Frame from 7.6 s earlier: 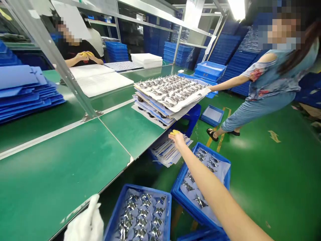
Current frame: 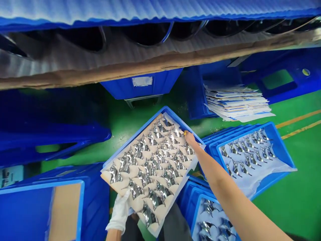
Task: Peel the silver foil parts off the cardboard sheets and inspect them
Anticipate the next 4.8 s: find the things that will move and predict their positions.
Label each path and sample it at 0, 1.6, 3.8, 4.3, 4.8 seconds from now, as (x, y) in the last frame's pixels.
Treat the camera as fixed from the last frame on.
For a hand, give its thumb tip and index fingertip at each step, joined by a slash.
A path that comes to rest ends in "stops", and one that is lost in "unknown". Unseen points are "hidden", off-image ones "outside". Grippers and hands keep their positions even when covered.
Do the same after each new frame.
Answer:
beige sheet full of silver parts: (152, 167) (154, 156) hidden hidden hidden
blue crate with cardboard bottom: (43, 213) (43, 213) (157, 185) (139, 214) (139, 214)
left hand: (130, 189)/(128, 185) (135, 184)/(127, 177) unknown
right hand: (182, 133)/(184, 134) (163, 161)/(162, 153) (259, 204)/(252, 197) unknown

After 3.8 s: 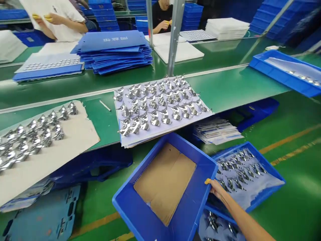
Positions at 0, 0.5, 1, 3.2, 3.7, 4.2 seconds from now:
blue crate with cardboard bottom: (165, 187) (155, 176) stops
silver foil part: hidden (47, 135) (47, 135) (93, 155) (105, 160) (118, 166)
silver foil part: hidden (58, 129) (58, 129) (120, 141) (139, 151) (136, 153)
right hand: (206, 182)/(205, 180) (113, 172)/(111, 170) (61, 136)/(59, 139) (118, 159)/(124, 155) (141, 173)/(145, 168) (137, 176)/(143, 170)

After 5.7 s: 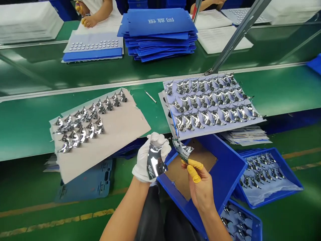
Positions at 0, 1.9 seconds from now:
silver foil part: (156, 159) (158, 151)
silver foil part: (183, 150) (139, 202)
left hand: (156, 135)/(152, 140) (108, 130)/(109, 131)
right hand: (190, 167)/(189, 162) (158, 165)/(158, 172)

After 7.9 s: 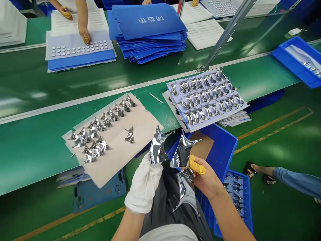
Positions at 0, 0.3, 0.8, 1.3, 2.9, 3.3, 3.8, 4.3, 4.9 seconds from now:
silver foil part: (183, 151) (169, 150) (145, 136) (142, 125) (147, 119) stops
silver foil part: (186, 192) (172, 188) (150, 155) (148, 138) (144, 127) stops
silver foil part: (158, 146) (142, 146) (118, 144) (113, 140) stops
silver foil part: (102, 145) (102, 145) (102, 145) (102, 145) (137, 145) (150, 144) (154, 143) stops
silver foil part: (96, 150) (96, 150) (96, 150) (96, 150) (120, 140) (125, 140) (129, 140) stops
left hand: (152, 162)/(148, 157) (139, 164)/(132, 161) (113, 156)/(115, 152) (112, 147)/(110, 142) (113, 152)/(116, 143) (119, 151)/(127, 145) (124, 151)/(133, 145) (130, 153)/(147, 145) (129, 154)/(142, 143)
right hand: (189, 161)/(185, 164) (174, 159)/(172, 162) (148, 144)/(151, 145) (147, 128)/(146, 128) (123, 147)/(127, 151) (141, 143)/(144, 149) (152, 144)/(153, 149) (153, 149)/(152, 157) (152, 149)/(151, 155)

